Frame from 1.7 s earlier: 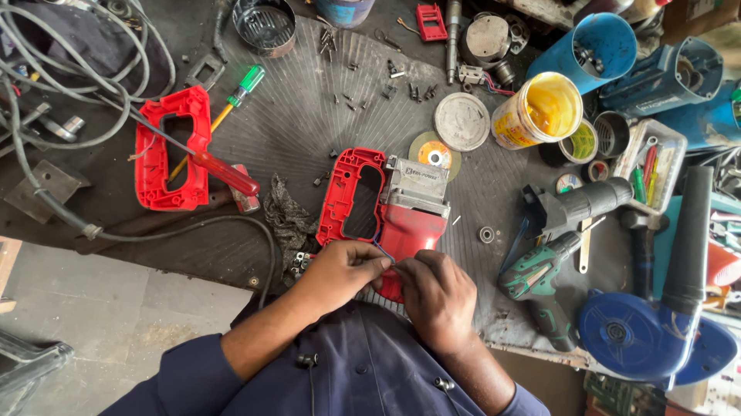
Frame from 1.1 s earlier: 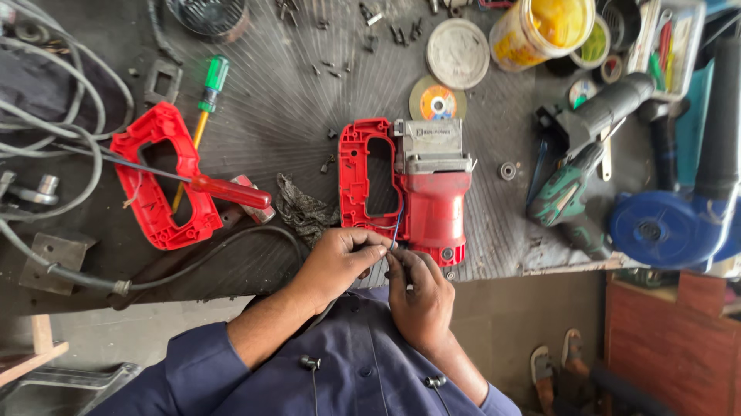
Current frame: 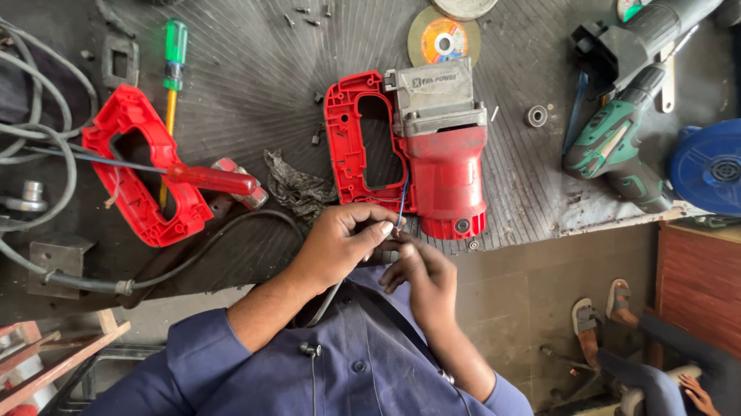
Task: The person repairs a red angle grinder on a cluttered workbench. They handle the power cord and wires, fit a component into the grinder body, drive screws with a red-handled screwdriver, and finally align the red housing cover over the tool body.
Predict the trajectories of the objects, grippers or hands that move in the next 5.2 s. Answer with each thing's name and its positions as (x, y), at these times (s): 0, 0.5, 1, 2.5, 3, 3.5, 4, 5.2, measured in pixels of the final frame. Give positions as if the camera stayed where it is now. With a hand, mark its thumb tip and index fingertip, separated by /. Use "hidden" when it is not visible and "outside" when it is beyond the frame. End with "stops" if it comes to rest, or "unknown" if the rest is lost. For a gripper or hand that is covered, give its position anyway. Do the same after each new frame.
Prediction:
grey power cord: (295, 229) (295, 228) (295, 229) (304, 227) (306, 226) (308, 229) (314, 227) (286, 203)
left hand: (394, 223)/(406, 219) (398, 219)/(405, 214) (398, 222)/(407, 219) (399, 220)/(413, 217) (400, 221)/(413, 218) (404, 217)/(416, 207) (385, 238)/(399, 201) (380, 204)/(395, 184)
right hand: (404, 248)/(395, 234) (395, 233)/(401, 225) (398, 238)/(390, 240) (414, 237)/(401, 236) (406, 235)/(410, 226) (413, 224)/(406, 225) (429, 214)/(405, 211) (402, 195)/(392, 202)

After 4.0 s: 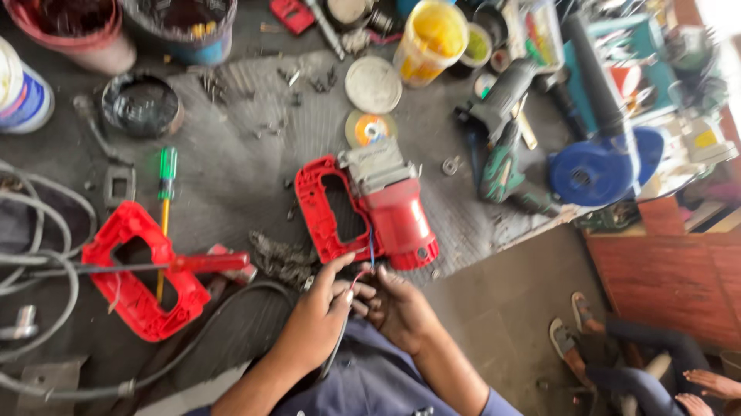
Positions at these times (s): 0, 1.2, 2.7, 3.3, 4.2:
grey power cord: (289, 295) (265, 276) (235, 286) stops
black electrical tape roll: (507, 83) hidden hidden (413, 287) (428, 291)
white and black trigger switch: hidden (296, 264) (287, 281) (294, 286) (294, 286)
dark grey grinder body: (498, 102) (498, 102) (498, 102) (474, 99) (490, 120)
left hand: (354, 292)/(358, 258) (342, 264)/(351, 244) (344, 270)/(333, 266) (445, 286)/(406, 248) (470, 291)/(409, 252)
right hand: (385, 264)/(364, 266) (359, 253)/(352, 261) (503, 38)/(510, 28) (474, 126)/(463, 86) (484, 177)/(472, 141)

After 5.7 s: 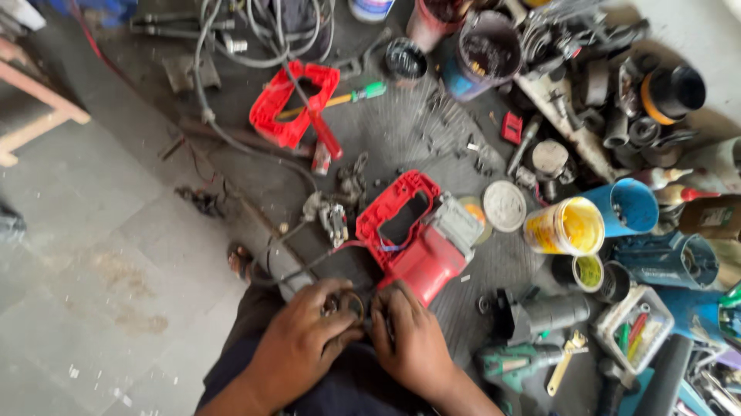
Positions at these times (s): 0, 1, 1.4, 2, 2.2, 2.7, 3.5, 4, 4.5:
grey power cord: (310, 185) (295, 231) (293, 235) (295, 234) (294, 234) (291, 235) stops
black electrical tape roll: (345, 309) (364, 261) (370, 259) (369, 273) (369, 269) (370, 240) (372, 266) (376, 263) (362, 250)
left hand: (358, 341)/(352, 316) (376, 275)/(364, 266) (377, 272)/(366, 262) (376, 293)/(365, 276) (367, 295)/(374, 272) (367, 270)/(367, 248) (370, 275)/(362, 261) (375, 292)/(370, 261) (368, 269)/(361, 258)
right hand: (375, 311)/(381, 301) (391, 248)/(382, 227) (388, 253)/(381, 232) (387, 264)/(385, 254) (386, 266)/(383, 253) (389, 264)/(388, 252) (386, 259)/(388, 249) (384, 254)/(384, 243) (385, 266)/(385, 251)

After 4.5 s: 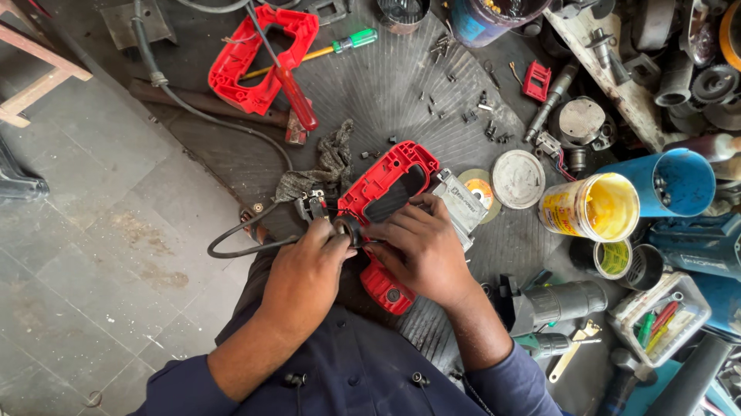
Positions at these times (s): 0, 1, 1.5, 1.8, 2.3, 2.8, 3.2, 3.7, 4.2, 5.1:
black electrical tape roll: (347, 232) (361, 246) (353, 254) (356, 265) (365, 242) (356, 270) (353, 238) (353, 256) (358, 259) (337, 287)
left hand: (353, 254)/(346, 241) (368, 272)/(349, 213) (370, 282)/(353, 216) (360, 300)/(351, 239) (369, 266)/(354, 217) (371, 302)/(351, 243) (367, 247)/(355, 222) (363, 285)/(347, 244) (369, 276)/(340, 221) (355, 282)/(356, 273)
right hand: (371, 252)/(370, 236) (378, 255)/(372, 237) (369, 258)/(373, 245) (374, 255)/(372, 242) (380, 261)/(377, 240) (373, 257)/(373, 241) (376, 261)/(376, 244) (368, 261)/(368, 238) (372, 254)/(372, 241) (368, 267)/(365, 261)

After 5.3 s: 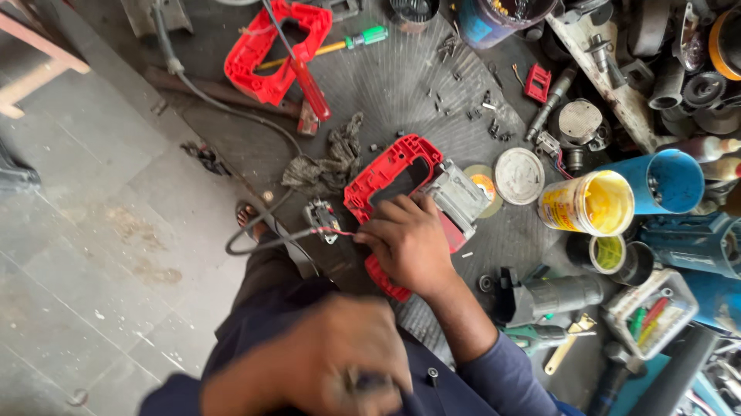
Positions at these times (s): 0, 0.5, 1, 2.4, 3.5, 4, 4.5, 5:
grey power cord: (264, 215) (253, 271) (238, 257) (290, 273) (306, 266) (308, 270) (309, 266) (310, 261)
black electrical tape roll: (365, 384) (314, 241) (281, 145) stops
white and black trigger switch: (323, 220) (323, 220) (319, 213) (394, 188) (399, 168) (398, 177) (398, 178) (395, 166)
left hand: (400, 384)/(401, 373) (319, 177)/(323, 152) (309, 241)/(335, 206) (380, 177)/(396, 173) (373, 195)/(375, 168) (368, 206)/(372, 179) (374, 204)/(379, 184) (389, 197)/(391, 166)
right hand: (364, 245)/(368, 240) (379, 247)/(386, 241) (368, 256)/(377, 243) (406, 194)/(410, 172) (393, 190)/(411, 167) (394, 213)/(420, 175) (398, 219)/(418, 180) (401, 213)/(418, 176)

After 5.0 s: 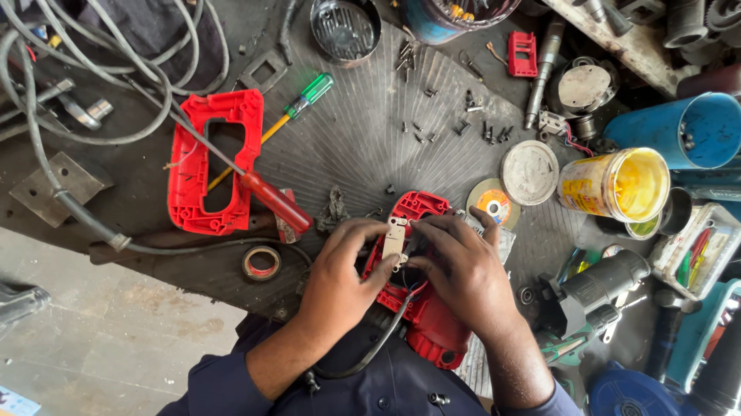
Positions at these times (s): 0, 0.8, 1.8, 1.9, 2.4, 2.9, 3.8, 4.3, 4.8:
red angle grinder body: (440, 283) (440, 283) (440, 283) (440, 283) (452, 270) (448, 263) (453, 274) (452, 270) (450, 265)
grey power cord: (345, 373) (346, 373) (338, 372) (336, 371) (343, 375) (339, 368) (323, 377) (332, 370) (344, 349)
white and black trigger switch: (395, 243) (389, 237) (388, 235) (387, 235) (393, 236) (401, 225) (401, 234) stops
left hand: (397, 263)/(387, 230) (391, 259)/(384, 221) (384, 241)/(369, 217) (384, 241)/(378, 223) (387, 253)/(383, 222) (378, 249)/(395, 242) (382, 269)/(403, 250) (387, 322)/(376, 289) (375, 282)/(376, 267)
right hand: (415, 266)/(419, 223) (412, 250)/(419, 227) (416, 258)/(410, 240) (421, 262)/(411, 240) (398, 328)/(408, 288) (389, 294)/(397, 275) (403, 322)/(414, 298) (404, 299)/(400, 259) (394, 316)/(396, 283)

